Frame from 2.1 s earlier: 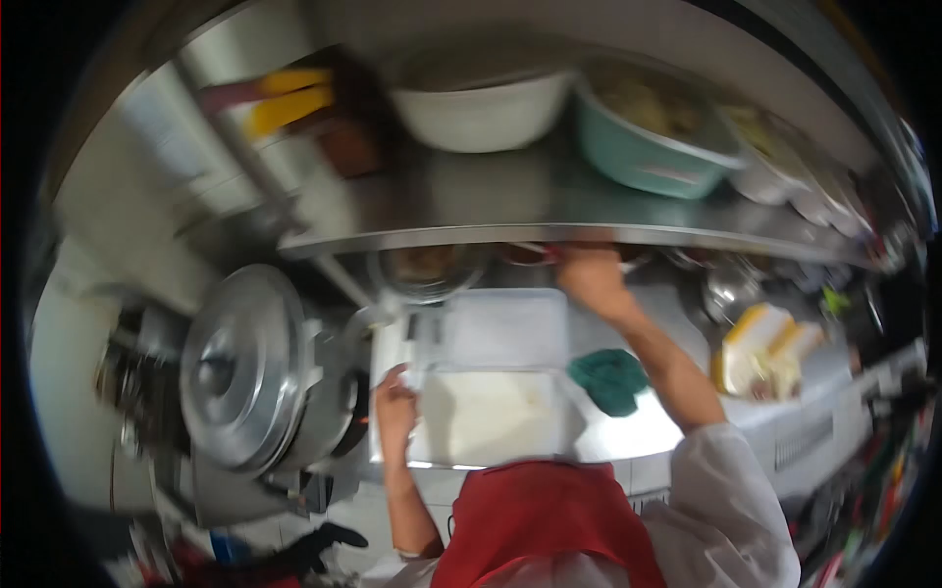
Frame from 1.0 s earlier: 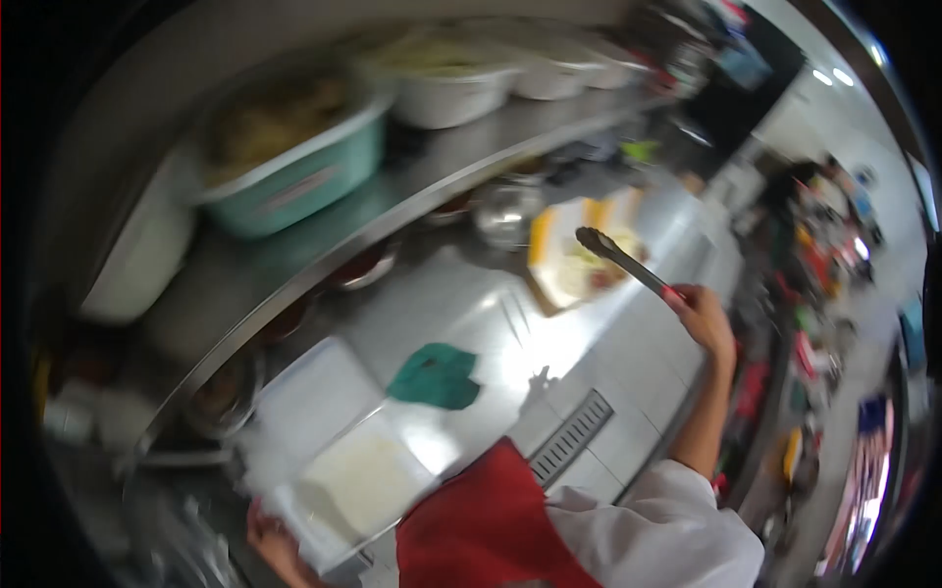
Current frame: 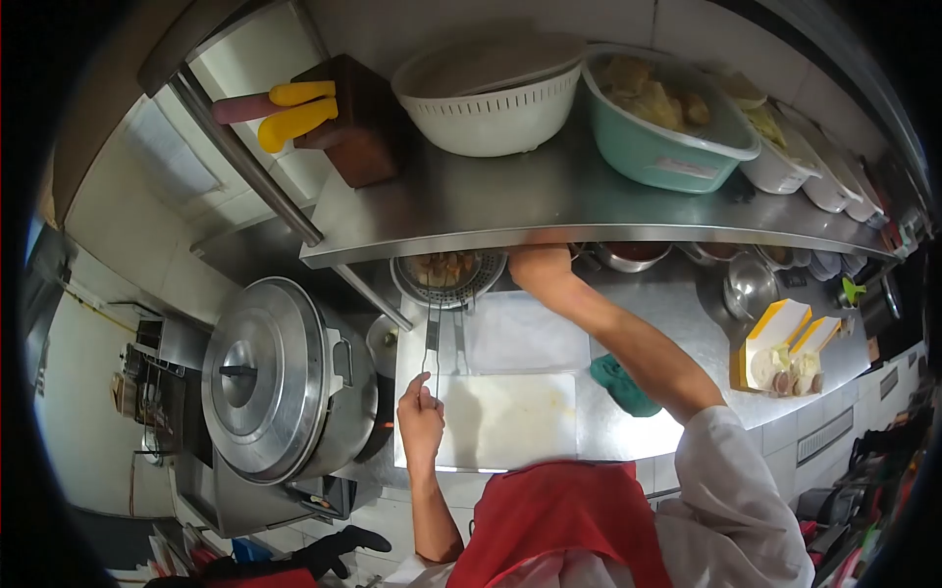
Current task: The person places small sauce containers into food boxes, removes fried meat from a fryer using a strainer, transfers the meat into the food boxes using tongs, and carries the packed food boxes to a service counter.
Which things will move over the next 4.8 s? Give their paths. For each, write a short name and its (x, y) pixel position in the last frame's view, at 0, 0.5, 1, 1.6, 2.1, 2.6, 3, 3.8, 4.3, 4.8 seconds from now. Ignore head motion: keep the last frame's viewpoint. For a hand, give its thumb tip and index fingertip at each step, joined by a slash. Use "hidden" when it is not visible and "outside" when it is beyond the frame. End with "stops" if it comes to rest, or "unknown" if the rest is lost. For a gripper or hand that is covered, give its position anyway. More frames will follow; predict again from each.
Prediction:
metal tongs with red handle: (624, 284) (722, 321) (793, 353) (833, 398) (534, 266) (574, 271) (607, 275) (824, 384) (658, 283) (736, 327)
long-handled mesh strainer: (439, 279) (442, 276) (455, 273) (455, 274) (436, 282) (438, 280) (449, 276) (460, 274) (439, 279) (438, 279)
left hand: (425, 389)/(431, 377) (423, 391)/(430, 379) (419, 386)/(426, 372) (417, 382)/(423, 368) (421, 390)/(429, 381) (422, 390)/(428, 379) (424, 409)/(426, 381) (416, 387)/(423, 375) stops
right hand: (515, 249)/(512, 232) (530, 226)/(533, 220) (806, 391)/(809, 388) (842, 419)/(848, 431) (572, 283)/(578, 269) (508, 220)/(509, 215) (652, 307)/(656, 293) (829, 406)/(833, 416) (701, 329)/(705, 316) (517, 242)/(514, 231)

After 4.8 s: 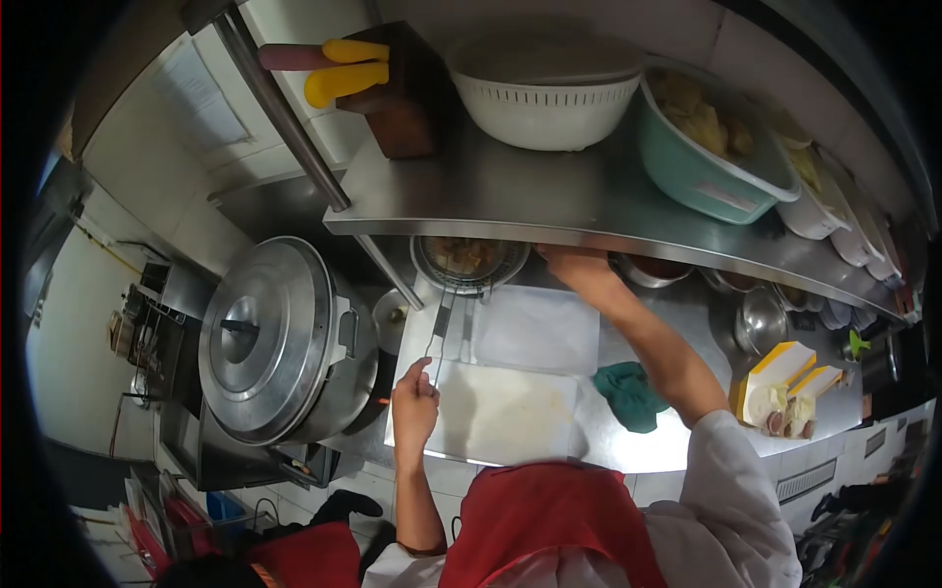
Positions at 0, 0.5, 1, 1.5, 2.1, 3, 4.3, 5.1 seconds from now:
metal tongs with red handle: (746, 362) (786, 402) (811, 430) (817, 426) (532, 251) hidden (587, 256) (807, 414)
long-handled mesh strainer: (461, 265) (461, 265) (482, 262) (474, 260) (462, 265) (461, 261) stops
right hand: (546, 240)/(545, 228) (564, 262)/(559, 241) (807, 455)/(807, 463) (815, 454)/(819, 460) (561, 262)/(569, 247) (546, 237)/(545, 227) (609, 266)/(615, 251) (806, 453)/(806, 450)

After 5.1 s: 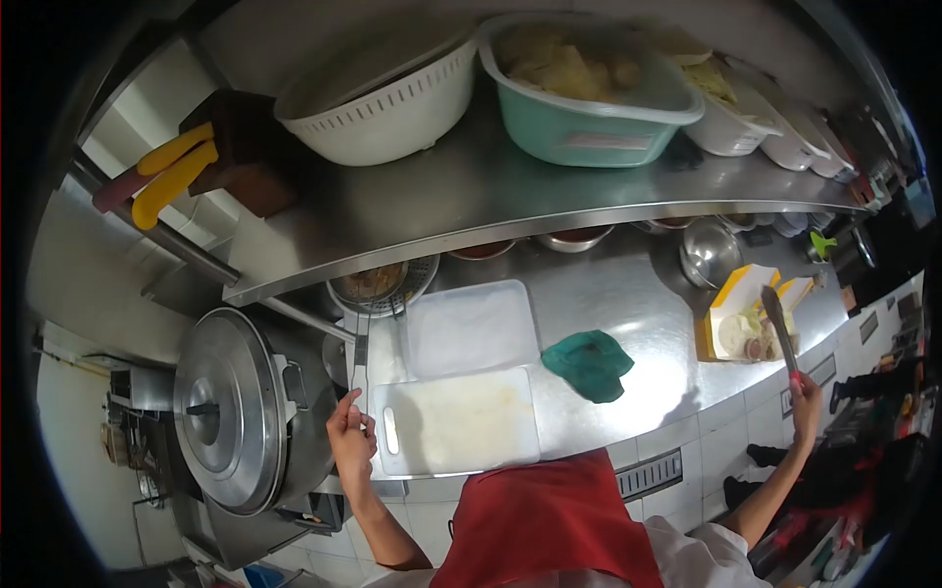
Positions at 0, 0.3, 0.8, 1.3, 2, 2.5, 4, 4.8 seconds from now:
metal tongs with red handle: (783, 338) (783, 342) (799, 357) (624, 288) (422, 266) (529, 258) (781, 359) (765, 378)
long-handled mesh strainer: (368, 288) (370, 286) (358, 279) (356, 293) (336, 285) (349, 295) (406, 320) (681, 348)
left hand: (353, 405)/(360, 391) (345, 407)/(349, 392) (338, 402)/(341, 387) (344, 402)/(350, 392) (336, 391)/(343, 378) (347, 394)/(352, 381) (425, 492)/(427, 473) (622, 519)/(626, 499)
right hand: (792, 380)/(792, 375) (795, 382)/(793, 383) (805, 381)/(806, 386) (678, 332)/(681, 317) (435, 256)/(437, 249) (581, 269)/(589, 261) (818, 386)/(813, 378) (791, 399)/(794, 378)

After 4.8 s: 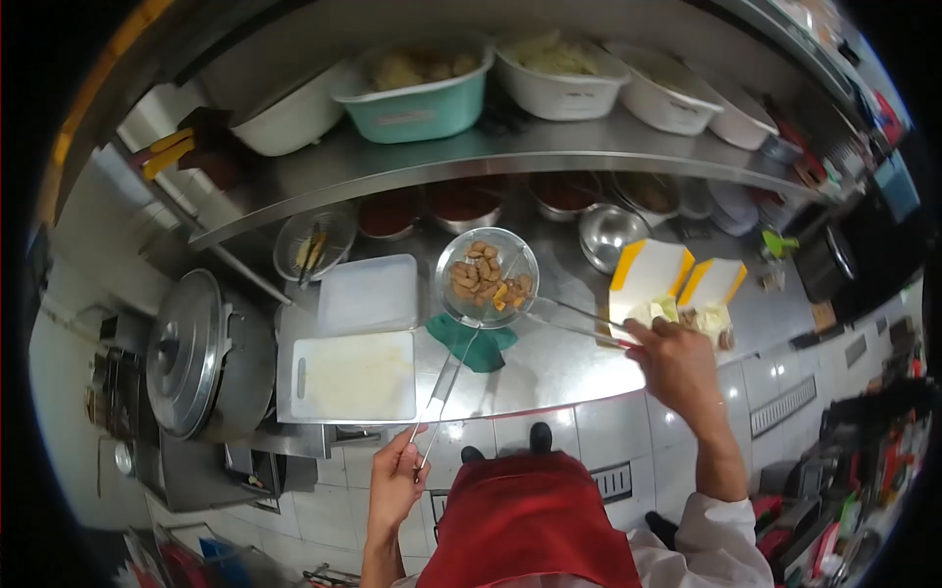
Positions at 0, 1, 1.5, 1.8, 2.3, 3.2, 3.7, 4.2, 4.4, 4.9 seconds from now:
metal tongs with red handle: (586, 323) (275, 249) (286, 248) (285, 234) (282, 234) (278, 234) (285, 241) (308, 228) (287, 245) (293, 231)
long-handled mesh strainer: (484, 287) (251, 259) stops
left hand: (412, 447)/(425, 431) (248, 366)/(256, 356) (249, 345)/(257, 336) stops
right hand: (633, 355)/(634, 328) (302, 247)/(305, 236) (307, 247)/(306, 241) (307, 235)/(304, 228) (294, 241)/(296, 236) (295, 235)/(297, 227) (300, 242)/(311, 237) (325, 238)/(327, 227) (303, 251)/(310, 245) (305, 238)/(313, 228)

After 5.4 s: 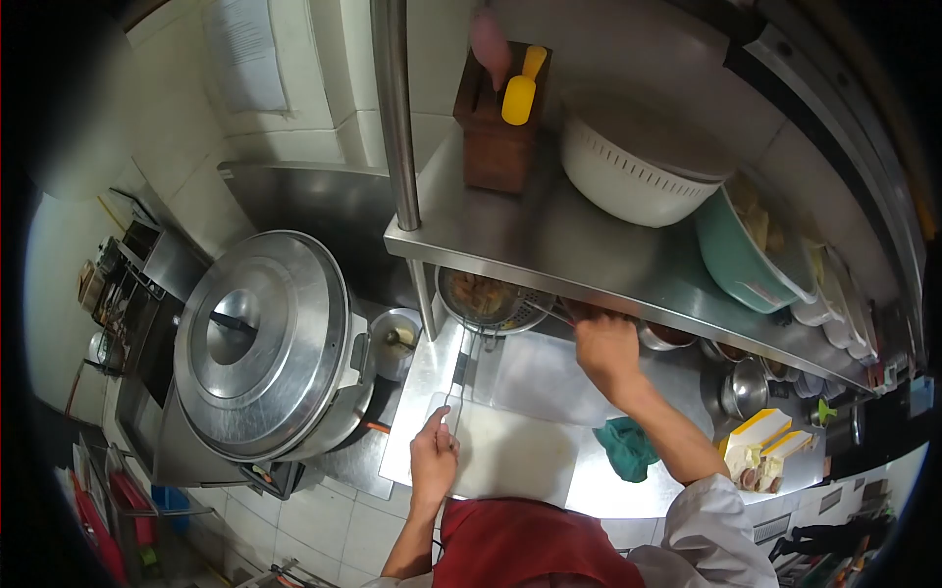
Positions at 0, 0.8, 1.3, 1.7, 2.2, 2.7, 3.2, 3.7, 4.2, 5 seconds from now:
metal tongs with red handle: (551, 310) (576, 313) (538, 309) (576, 311) (529, 302) (547, 303) (597, 342) (769, 503) (793, 508) (804, 499)
long-handled mesh strainer: (478, 301) (474, 296) (476, 298) (475, 298) (481, 303) (481, 300) (512, 307) (729, 418) (781, 472) (776, 461)
left hand: (444, 425)/(451, 412) (442, 421)/(448, 407) (443, 420)/(450, 407) (442, 421)/(448, 408) (445, 423)/(451, 409) (444, 420)/(449, 407) (449, 434)/(461, 417) (638, 525)/(635, 513) (712, 534)/(716, 531) (684, 532)/(691, 527)
right hand: (582, 334)/(586, 333) (601, 328)/(605, 324) (566, 325)/(574, 323) (606, 333)/(609, 328) (573, 330)/(574, 322) (599, 335)/(597, 319) (632, 375)/(642, 372) (773, 540)/(774, 537) (790, 549)/(791, 544) (795, 547)/(795, 537)

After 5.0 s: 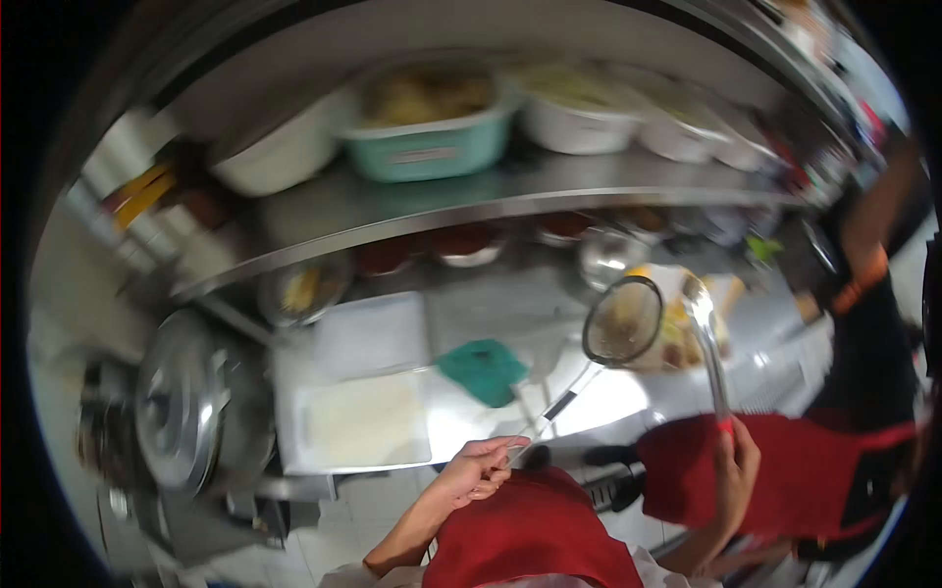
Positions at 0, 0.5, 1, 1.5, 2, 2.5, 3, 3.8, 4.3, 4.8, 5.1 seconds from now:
metal tongs with red handle: (712, 362) (302, 311) (312, 302) (312, 302) (312, 302) (312, 302) (312, 302) hidden hidden hidden hidden
long-handled mesh strainer: (620, 326) (272, 311) (294, 298) hidden hidden hidden hidden hidden hidden hidden hidden
yellow and white food box: (662, 320) (662, 320) (662, 320) (662, 317) (666, 317) (683, 322) (696, 319) (756, 302) (785, 278) (816, 326) (834, 331)
yellow and white food box: (718, 316) (718, 316) (718, 316) (718, 316) (718, 316) (729, 315) (744, 312) (775, 302) (820, 318) (831, 432) (810, 453)
left hand: (500, 451)/(520, 442) (272, 368)/(275, 355) (296, 358)/(288, 346) (627, 326)/(619, 327) (637, 334)/(623, 327) (653, 341)/(640, 338) (669, 347)/(662, 340) (734, 321)/(724, 320) (768, 278)/(763, 282) (808, 310)/(805, 322) (836, 314)/(831, 330)
right hand: (718, 436)/(718, 420) (308, 311)/(310, 301) (451, 410)/(449, 399) (732, 390)/(729, 386) (749, 306)/(740, 305) (740, 310)/(733, 310) (757, 312)/(746, 313) (785, 310)/(776, 307) (828, 338)/(822, 334) (836, 454)/(831, 454) (814, 475)/(804, 483)

